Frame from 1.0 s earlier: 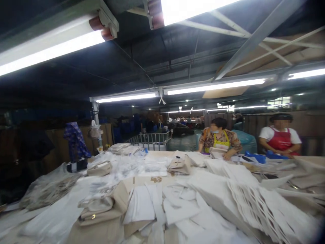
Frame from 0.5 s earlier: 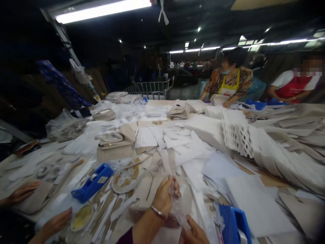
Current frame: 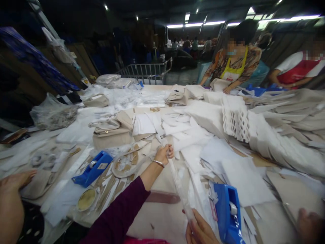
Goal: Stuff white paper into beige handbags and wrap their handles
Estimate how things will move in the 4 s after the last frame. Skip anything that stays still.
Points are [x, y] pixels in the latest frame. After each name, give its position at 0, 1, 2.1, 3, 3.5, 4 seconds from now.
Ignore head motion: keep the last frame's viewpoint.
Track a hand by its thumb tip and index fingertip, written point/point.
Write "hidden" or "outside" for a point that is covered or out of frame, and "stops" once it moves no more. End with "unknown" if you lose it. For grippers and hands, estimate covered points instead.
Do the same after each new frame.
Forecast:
beige handbag: [160, 184] [154, 171] [159, 185] stops
white foam sheet: [245, 180] [245, 180] [252, 177] [191, 172] [161, 170] [156, 168]
plastic-sleeved bag strap: [178, 182] [133, 152] [125, 160] stops
left hand: [170, 143]/[171, 146] [143, 152]/[143, 151] [144, 169]/[143, 162] [143, 168]/[147, 165] [138, 156]/[146, 151] [150, 161]/[154, 157]

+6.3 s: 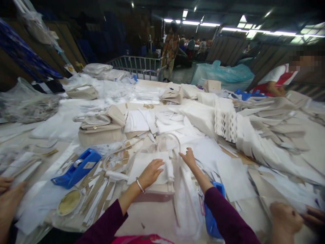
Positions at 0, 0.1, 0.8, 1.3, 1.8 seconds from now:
plastic-sleeved bag strap: [175, 138] [175, 138] [173, 145] [156, 144] [155, 149]
left hand: [162, 170]/[166, 165] [166, 170]/[171, 166] [183, 168]/[183, 168] [165, 155]/[167, 152] [163, 161]/[167, 157]
right hand: [181, 153]/[185, 150] [180, 155]/[182, 153] [173, 134]/[176, 129] [177, 164]/[173, 172] [171, 169]/[166, 170]

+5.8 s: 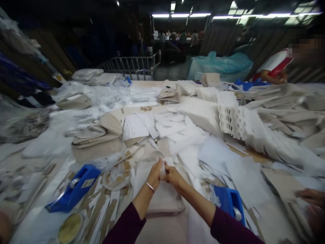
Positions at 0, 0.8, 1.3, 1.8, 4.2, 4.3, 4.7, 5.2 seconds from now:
plastic-sleeved bag strap: [163, 168] [164, 169] [171, 174] [170, 182] hidden hidden [165, 181] [167, 178]
paper wrapping strip: hidden hidden hidden hidden [103, 193] [129, 174] [181, 179] [171, 183]
left hand: [161, 156]/[166, 162] [164, 162]/[164, 167] [168, 169]/[167, 170] [168, 176]/[169, 179] unknown

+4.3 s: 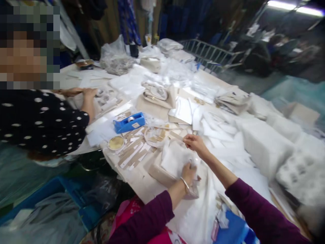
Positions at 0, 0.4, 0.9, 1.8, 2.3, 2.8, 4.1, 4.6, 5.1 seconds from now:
plastic-sleeved bag strap: hidden [189, 163] [187, 163] [185, 166] [184, 166] [184, 167] [190, 160] stops
paper wrapping strip: [178, 138] [209, 176] [198, 172] [197, 166] [193, 165] [191, 166] [201, 170] stops
right hand: [184, 142]/[185, 144] [218, 179]/[222, 182] [201, 171]/[203, 174] [199, 166]/[201, 169] [197, 166]/[194, 163] [193, 165]/[190, 164] [259, 208]/[254, 191] outside outside

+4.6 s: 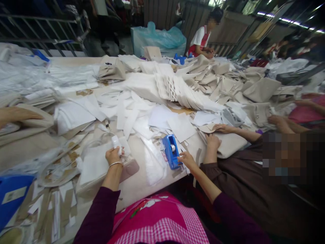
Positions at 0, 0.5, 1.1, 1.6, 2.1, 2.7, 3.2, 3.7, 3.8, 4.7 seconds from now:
plastic-sleeved bag strap: [117, 145] [118, 146] [118, 145] [119, 147] [121, 144] [119, 146] [123, 150] stops
plastic-sleeved bag strap: [57, 169] [57, 169] [57, 169] [57, 169] [57, 169] [57, 169] [57, 169] [42, 158] [39, 156] [1, 175]
left hand: [120, 147]/[118, 148] [120, 147]/[116, 148] [117, 149]/[110, 149] [116, 149]/[113, 150] [117, 150]/[115, 150] [117, 149]/[115, 150] [96, 160]/[91, 153] unknown
right hand: [178, 157]/[179, 155] [183, 171]/[184, 173] [117, 147]/[119, 149] [118, 147]/[118, 148] [125, 146]/[122, 142] [117, 147]/[119, 144] [115, 145]/[120, 140] [96, 145]/[96, 143] [84, 143]/[84, 142] outside

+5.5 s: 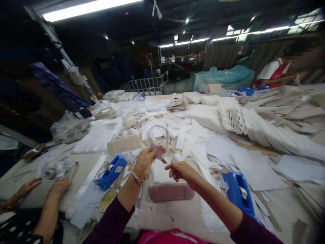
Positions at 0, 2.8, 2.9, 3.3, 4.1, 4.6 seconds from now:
plastic-sleeved bag strap: [158, 141] hidden [162, 151] [163, 157] [163, 161] [165, 159]

